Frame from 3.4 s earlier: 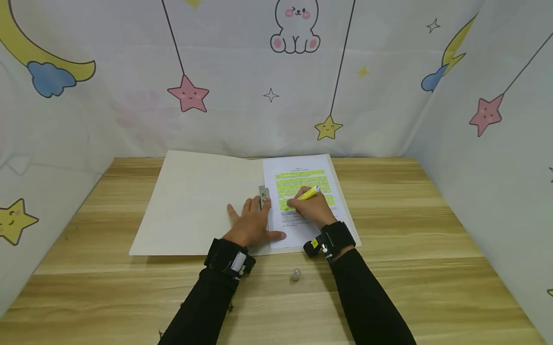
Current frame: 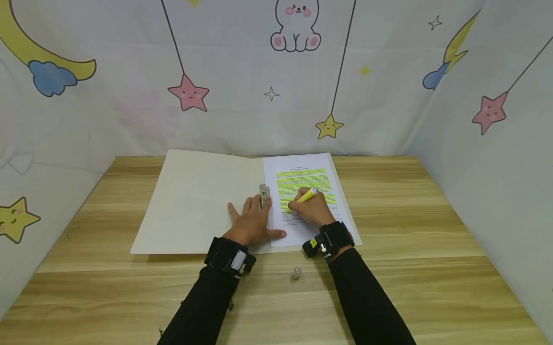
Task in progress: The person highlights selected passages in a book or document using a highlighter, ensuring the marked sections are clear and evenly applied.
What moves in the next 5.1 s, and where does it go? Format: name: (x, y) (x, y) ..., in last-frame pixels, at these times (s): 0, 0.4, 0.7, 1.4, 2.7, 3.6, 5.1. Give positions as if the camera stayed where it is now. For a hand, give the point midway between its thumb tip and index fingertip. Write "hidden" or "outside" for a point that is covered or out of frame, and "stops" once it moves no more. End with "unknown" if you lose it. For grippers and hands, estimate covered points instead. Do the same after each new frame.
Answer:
yellow highlighter: (307, 196) (308, 195) (308, 195) (309, 195) (312, 195) (315, 195) (319, 195)
right hand: (289, 205) (290, 205) (290, 205) (291, 205) (295, 204) (298, 204) (302, 203)

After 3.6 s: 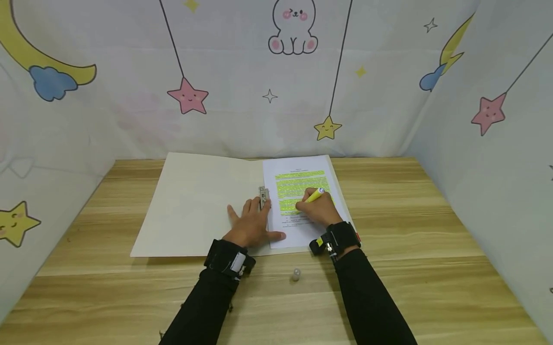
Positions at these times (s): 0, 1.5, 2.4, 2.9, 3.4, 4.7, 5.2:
yellow highlighter: (314, 196) (318, 196) (321, 195) (322, 195) (323, 195) stops
right hand: (297, 205) (301, 205) (303, 204) (304, 204) (306, 204) (310, 204) (311, 204)

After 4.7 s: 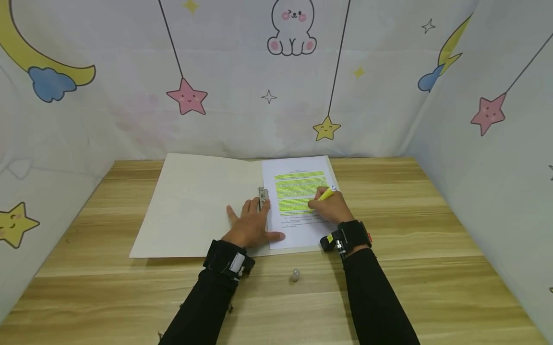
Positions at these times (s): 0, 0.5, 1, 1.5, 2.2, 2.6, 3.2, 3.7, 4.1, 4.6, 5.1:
yellow highlighter: (326, 195) (327, 195) (328, 195) (330, 195) (333, 195) (333, 195) (336, 194) (337, 194) (339, 194) stops
right hand: (309, 205) (310, 205) (311, 205) (313, 205) (315, 205) (317, 205) (318, 204) (320, 203) (321, 204) stops

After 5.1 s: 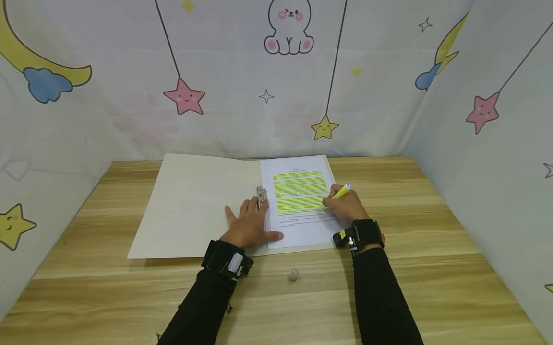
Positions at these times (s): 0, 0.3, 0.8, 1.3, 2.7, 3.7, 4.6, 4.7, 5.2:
yellow highlighter: (340, 193) (342, 193) (343, 193) (345, 193) (349, 193) (351, 192) (319, 188) (311, 192) (299, 198)
right hand: (323, 203) (324, 202) (325, 202) (327, 202) (331, 202) (333, 201) (299, 196) (289, 199) (279, 206)

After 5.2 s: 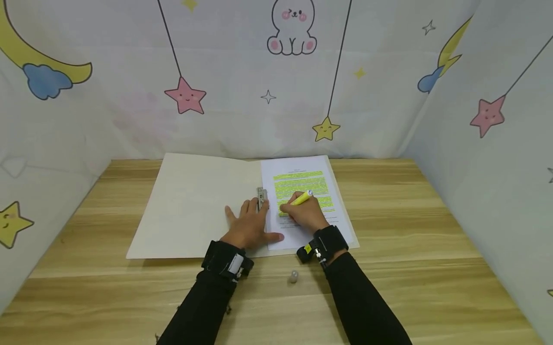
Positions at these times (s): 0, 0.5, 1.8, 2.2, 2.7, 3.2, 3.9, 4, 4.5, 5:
right hand: (280, 207) (280, 209) (283, 210) (284, 210) (285, 209) (286, 209) (289, 208) stops

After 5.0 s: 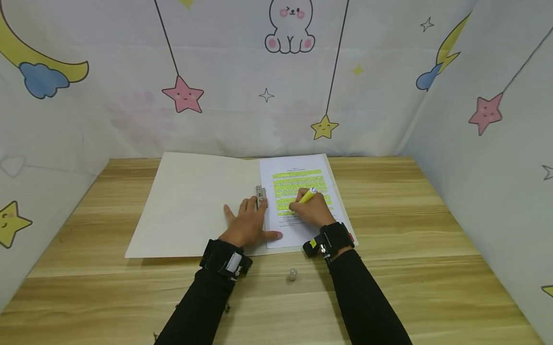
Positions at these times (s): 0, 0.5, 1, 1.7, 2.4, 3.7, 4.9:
yellow highlighter: (306, 197) (307, 197) (309, 196) (318, 192) (307, 196) stops

